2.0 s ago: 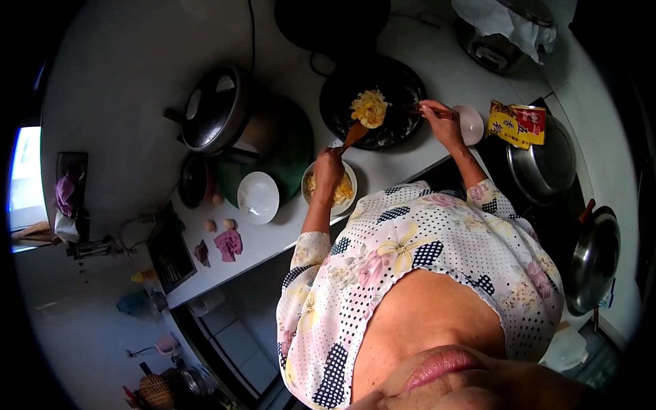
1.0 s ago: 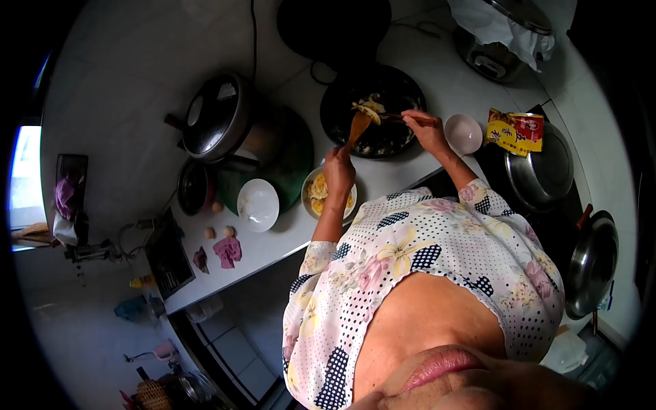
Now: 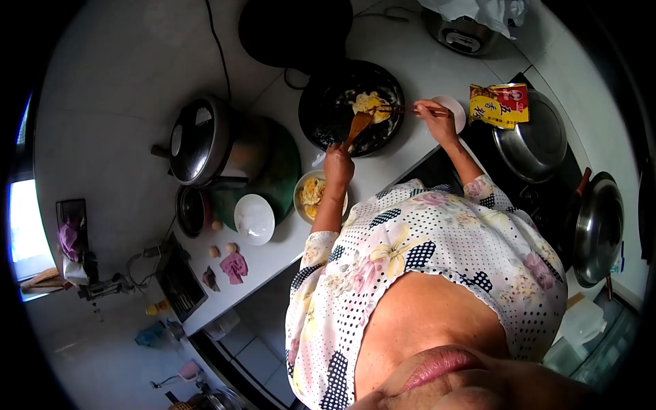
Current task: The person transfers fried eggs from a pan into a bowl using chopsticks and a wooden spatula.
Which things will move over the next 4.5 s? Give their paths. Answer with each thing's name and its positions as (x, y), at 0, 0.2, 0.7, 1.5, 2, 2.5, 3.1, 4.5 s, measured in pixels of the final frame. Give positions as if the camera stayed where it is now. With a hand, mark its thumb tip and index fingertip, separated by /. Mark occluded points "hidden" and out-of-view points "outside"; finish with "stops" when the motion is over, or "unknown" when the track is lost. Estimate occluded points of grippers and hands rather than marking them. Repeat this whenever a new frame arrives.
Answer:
wooden spatula: (356, 129) (349, 132) (353, 128) (345, 134) (314, 107) (339, 98) (328, 132) (352, 147)
pair of brown chopsticks: (412, 110) (418, 109) (419, 107) (410, 106) (401, 104) (424, 91) (407, 88) (421, 116)
large fried egg: (371, 107) (369, 111) (367, 113) (364, 116) (321, 92) (360, 88) (346, 106) (365, 121)
left hand: (341, 153)/(349, 140) (335, 158)/(341, 145) (339, 154)/(347, 140) (335, 149)/(339, 141) (310, 128)/(312, 117) (326, 124)/(331, 110) (321, 161)/(326, 149) (332, 166)/(343, 156)
right hand: (421, 105)/(417, 102) (424, 103)/(419, 101) (423, 102)/(418, 100) (411, 103)/(407, 99) (404, 99)/(400, 96) (424, 86)/(420, 84) (404, 83)/(401, 80) (420, 111)/(416, 109)

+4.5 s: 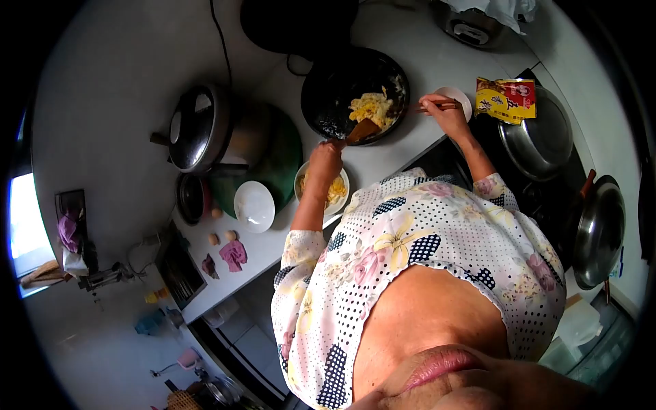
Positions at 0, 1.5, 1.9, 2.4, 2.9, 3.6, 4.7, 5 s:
wooden spatula: (357, 134) (336, 133) (339, 136) (343, 139) (351, 134) (358, 135) (346, 119) (338, 116)
pair of brown chopsticks: (427, 106) (440, 104) (394, 105) (397, 104) (410, 104) (397, 104) stops
large fried egg: (371, 109) (352, 115) (353, 110) (363, 109) (367, 108) stops
left hand: (336, 154)/(347, 144) (309, 150)/(324, 139) (319, 156)/(327, 146) (327, 161)/(334, 151) (332, 164)/(341, 145) (339, 165)/(349, 148) (335, 135)/(336, 133) (327, 129)/(329, 128)
right hand: (427, 101)/(423, 98) (444, 99)/(439, 96) (398, 98)/(394, 97) (404, 96)/(399, 94) (419, 96)/(414, 94) (406, 98)/(402, 96) (397, 105)/(396, 102) (400, 102)/(398, 100)

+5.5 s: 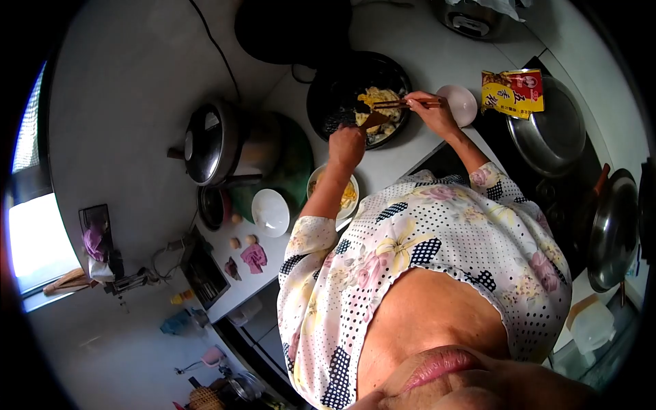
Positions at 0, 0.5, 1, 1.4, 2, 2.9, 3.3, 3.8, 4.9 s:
wooden spatula: (371, 121) (371, 124) (366, 125) (357, 133) (357, 130) (358, 122) (362, 126) (368, 118) (356, 110)
pair of brown chopsticks: (406, 102) (412, 98) (424, 96) (415, 110) (417, 104) (422, 104) (428, 104) (438, 93) (429, 81)
large fried egg: (380, 106) (390, 96) stops
small fried egg piece: hidden (369, 121) (368, 121) (374, 118) (369, 113) (381, 108) (379, 111) (379, 114) (372, 119)
left hand: (356, 137)/(359, 138) (361, 140)/(361, 142) (354, 142)/(357, 138) (338, 155)/(348, 144) (340, 155)/(347, 141) (344, 146)/(350, 132) (344, 152)/(353, 136) (347, 144)/(358, 129) (341, 132)/(348, 118)
right hand: (410, 101)/(408, 99) (417, 96)/(415, 92) (430, 92)/(426, 88) (413, 108)/(410, 105) (419, 103)/(415, 101) (420, 103)/(417, 100) (430, 99)/(426, 95) (443, 93)/(440, 88) (421, 80)/(418, 76)

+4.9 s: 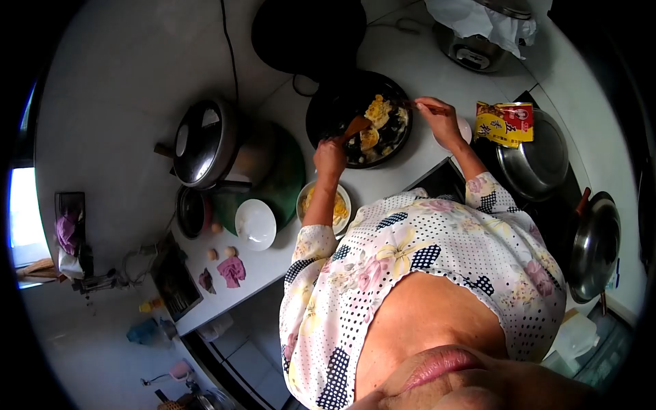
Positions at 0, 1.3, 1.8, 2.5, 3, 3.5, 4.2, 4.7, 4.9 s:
wooden spatula: (353, 129) (349, 126) (349, 123) (344, 141) (336, 150) (353, 160) (359, 151) (364, 144) (345, 146)
pair of brown chopsticks: (425, 107) (427, 112) (407, 114) (418, 119) (409, 108) (404, 127) (408, 124) (411, 125) (413, 119)
large fried egg: (378, 111) (361, 111) (366, 109) (373, 114) stops
left hand: (335, 149)/(343, 137) (332, 150)/(341, 137) (335, 146)/(342, 133) (329, 164)/(333, 155) (323, 173)/(326, 165) (334, 181)/(341, 171) (339, 165)/(348, 157) (346, 164)/(356, 153) (331, 168)/(337, 157)
right hand: (418, 106)/(416, 102) (430, 109)/(427, 107) (406, 111)/(404, 107) (416, 116)/(415, 113) (407, 105)/(404, 102) (408, 121)/(403, 119) (410, 117)/(407, 116) (416, 117)/(412, 115) (419, 113)/(415, 111)

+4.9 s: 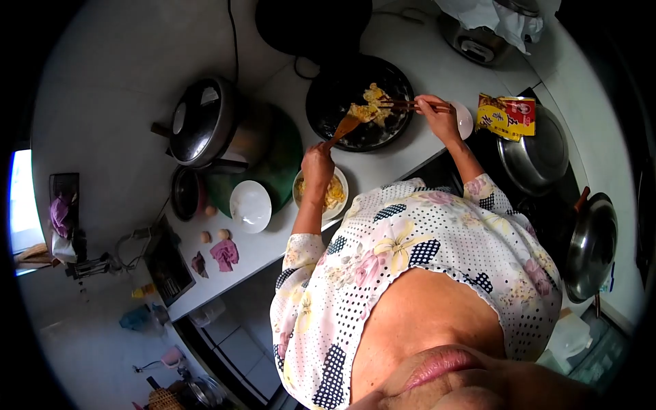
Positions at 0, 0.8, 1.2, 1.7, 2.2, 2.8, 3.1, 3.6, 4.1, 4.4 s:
wooden spatula: (342, 130) (351, 133) (352, 133) (347, 127) (345, 120) (312, 208) (320, 187) (353, 115) (367, 112) (354, 126)
pair of brown chopsticks: (414, 106) (409, 100) (410, 105) (429, 102) (404, 102) (346, 159) (378, 136) (461, 107) (431, 112) (423, 121)
large fried egg: (377, 98) (377, 101) (377, 102) (379, 104) (356, 104) (296, 192) (337, 157) stops
small fried egg piece: (364, 112) (369, 125) (368, 129) (365, 130) (343, 137) (343, 137) (343, 137) (343, 137) (381, 97) (364, 104)
left hand: (327, 152)/(334, 140) (333, 157)/(342, 144) (334, 159)/(343, 148) (326, 146)/(335, 137) (336, 140)/(342, 125) (313, 229)/(312, 217) (310, 216)/(311, 206) (330, 134)/(339, 126) (347, 126)/(358, 119) (338, 153)/(343, 142)
right hand: (421, 100)/(417, 98) (414, 94)/(410, 91) (417, 100)/(413, 98) (428, 98)/(426, 95) (404, 102)/(401, 96) (354, 154)/(349, 151) (385, 127)/(380, 126) (459, 103)/(456, 99) (432, 113)/(429, 106) (432, 123)/(427, 116)

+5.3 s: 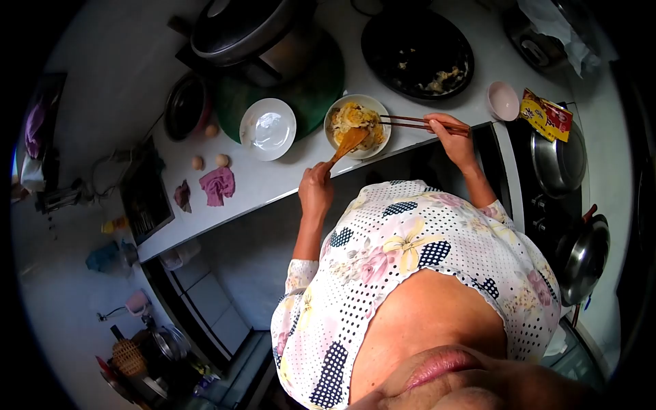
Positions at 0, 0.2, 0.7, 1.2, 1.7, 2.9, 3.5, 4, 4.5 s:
wooden spatula: (345, 147) (334, 147) (327, 141) (396, 90) (407, 72) (371, 67) (374, 64) (381, 67) (375, 83)
pair of brown chopsticks: (423, 124) (423, 118) (404, 119) (484, 94) (464, 87) (469, 77) (446, 62) (438, 78) (445, 73)
left hand: (327, 173)/(331, 164) (315, 177)/(318, 167) (309, 172)/(311, 162) (368, 105)/(382, 97) (380, 94)/(391, 83) (337, 83)/(355, 72) (348, 89)/(358, 78) (355, 91)/(367, 79) (353, 106)/(362, 96)
right hand: (433, 121)/(428, 116) (431, 116)/(426, 112) (413, 114)/(407, 111) (482, 94)/(484, 88) (467, 91)/(467, 82) (472, 77)/(471, 70) (442, 61)/(441, 53) (437, 81)/(436, 72) (442, 71)/(440, 64)

